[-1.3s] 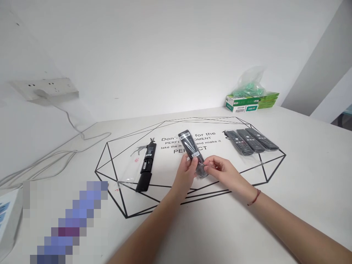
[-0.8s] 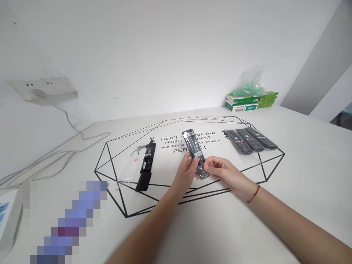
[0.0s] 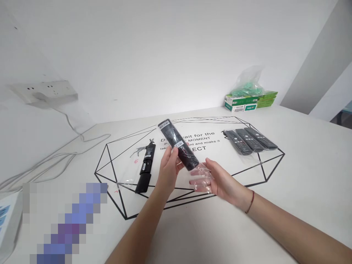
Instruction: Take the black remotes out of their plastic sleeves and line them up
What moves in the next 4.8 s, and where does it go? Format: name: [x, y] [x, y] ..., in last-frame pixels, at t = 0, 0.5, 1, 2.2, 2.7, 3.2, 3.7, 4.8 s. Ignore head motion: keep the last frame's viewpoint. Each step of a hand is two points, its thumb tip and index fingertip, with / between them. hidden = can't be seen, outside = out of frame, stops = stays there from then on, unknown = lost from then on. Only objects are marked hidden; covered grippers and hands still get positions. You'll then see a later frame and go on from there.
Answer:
black remote control: [178, 144] [190, 164] [185, 175] [186, 176] [194, 164] [193, 165] [192, 167] [191, 167]
clear plastic sleeve: [185, 154] [181, 148] [146, 140] [131, 167] stops
black battery cover: hidden hidden hidden [198, 193] [203, 182] [202, 183] hidden [205, 184]
left hand: [179, 146]/[184, 143] [178, 147]/[182, 140] [141, 139]/[143, 133] [131, 156]/[134, 152] [188, 158]/[201, 159] [190, 161]/[204, 164] unknown
right hand: [204, 159]/[197, 169] [199, 168]/[189, 177] [192, 193]/[191, 190] [192, 191]/[192, 191] [198, 170]/[195, 178] [197, 171]/[193, 179] [193, 182]/[186, 182] [197, 174]/[197, 173]

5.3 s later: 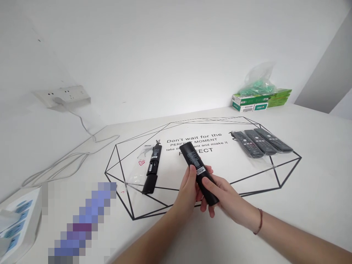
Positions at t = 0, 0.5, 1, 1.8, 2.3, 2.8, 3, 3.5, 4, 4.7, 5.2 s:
black remote control: [199, 172] [200, 172] [195, 168] [175, 168] [174, 164] [167, 158] [164, 158] stops
black battery cover: [209, 193] [209, 193] [206, 189] [206, 193] [206, 195] [206, 195] [204, 194] [182, 189] [175, 190] [160, 188] [160, 184]
left hand: [195, 165]/[210, 167] [195, 164]/[211, 170] [191, 162]/[202, 164] [174, 159]/[172, 155] [181, 171]/[178, 163] [170, 163]/[170, 159] [169, 162]/[169, 160] [158, 177]/[154, 178] [154, 186]/[157, 177] [151, 184]/[155, 178] [159, 177]/[156, 172]
right hand: [202, 177]/[198, 189] [202, 179]/[198, 189] [201, 178]/[196, 185] [199, 177]/[195, 177] [198, 177]/[195, 179] [199, 179]/[196, 175] [199, 181]/[196, 176] [178, 200]/[178, 177] [178, 201]/[173, 185] [170, 207]/[160, 195] [171, 202]/[165, 184]

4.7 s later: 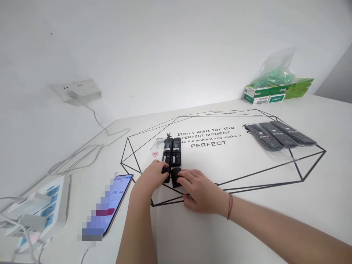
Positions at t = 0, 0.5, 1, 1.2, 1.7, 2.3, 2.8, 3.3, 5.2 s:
black remote control: [265, 137] [265, 137] [262, 132] [256, 135] [222, 140] [229, 146] [221, 159] [221, 159] [233, 148]
clear plastic sleeve: [266, 139] [266, 139] [262, 132] [257, 135] [224, 142] [222, 133] [181, 120] [150, 157] [158, 156]
left hand: [166, 174]/[169, 168] [173, 167]/[169, 163] [222, 160]/[222, 158] [237, 154]/[236, 151] [222, 143]/[216, 137] [220, 138]/[208, 129] [181, 125]/[168, 118] [150, 146]/[143, 140] unknown
right hand: [186, 195]/[176, 184] [187, 190]/[181, 174] [258, 146]/[258, 142] [253, 146]/[251, 140] [230, 162]/[228, 148] [235, 154]/[222, 162] [229, 175]/[226, 177] [230, 175]/[224, 175] [237, 153]/[226, 167]

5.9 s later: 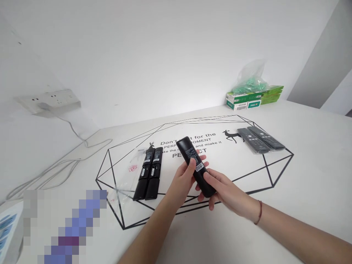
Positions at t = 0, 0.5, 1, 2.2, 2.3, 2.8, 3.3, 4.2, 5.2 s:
black remote control: [196, 166] [202, 168] [200, 168] [175, 168] [176, 167] [169, 160] [168, 159] [165, 163] [165, 163]
black battery cover: [207, 186] [210, 189] [209, 188] [203, 181] [203, 181] [204, 183] [199, 189] [174, 195] [164, 189]
left hand: [194, 157]/[200, 152] [198, 160]/[207, 161] [202, 163]/[203, 168] [176, 161]/[176, 158] [179, 165]/[176, 160] [173, 164]/[174, 163] [170, 163]/[172, 162] [147, 157]/[152, 154] [170, 159]/[173, 157]
right hand: [202, 173]/[198, 181] [203, 175]/[198, 180] [200, 175]/[196, 179] [200, 176]/[196, 173] [200, 176]/[197, 173] [200, 176]/[199, 169] [203, 202]/[192, 189] [182, 213]/[173, 194] [248, 148]/[252, 146]

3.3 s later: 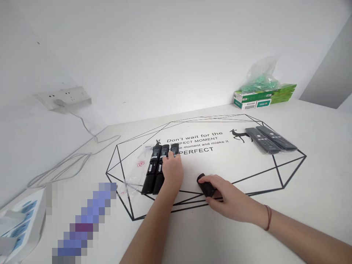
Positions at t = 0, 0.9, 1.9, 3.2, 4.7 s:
black remote control: [262, 140] [262, 140] [261, 140] [194, 155] [199, 166]
clear plastic sleeve: [263, 141] [263, 141] [261, 140] [195, 157] [166, 136]
black battery cover: [206, 186] [180, 191] [171, 185] stops
left hand: [177, 160]/[178, 158] [155, 152]/[159, 150] [177, 156]/[179, 154] [196, 154]/[200, 152] [174, 145]/[165, 139]
right hand: [210, 199]/[199, 185] [189, 208]/[180, 189] [256, 148]/[260, 146] [210, 167]/[219, 180] [203, 178]/[197, 172]

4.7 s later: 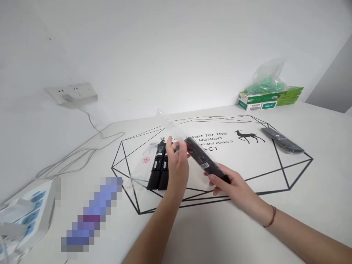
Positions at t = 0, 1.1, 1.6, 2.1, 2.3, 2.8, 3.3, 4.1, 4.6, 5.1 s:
black remote control: [207, 163] [206, 171] [206, 170] [215, 164] [216, 158] [213, 160] [210, 169] [208, 168] [197, 167] [199, 166]
clear plastic sleeve: [176, 132] [142, 165] [146, 162] stops
black battery cover: [221, 177] hidden hidden [223, 182] [224, 176] [220, 182] [217, 189] [215, 189] [216, 186] [216, 179]
left hand: [182, 141]/[172, 136] [143, 157]/[138, 148] [149, 160]/[153, 157] [200, 153]/[211, 158] [201, 152]/[210, 152] [198, 155]/[215, 155] [201, 157]/[213, 155] [198, 154]/[205, 153] [187, 151]/[192, 154] [202, 167]/[195, 158]
right hand: [209, 175]/[203, 169] [208, 184]/[206, 175] [208, 183]/[207, 174] [218, 166]/[211, 174] [220, 163]/[211, 167] [212, 176]/[209, 165] [209, 173]/[206, 183] [208, 174]/[203, 180] [206, 195]/[201, 172] [209, 185]/[205, 178]

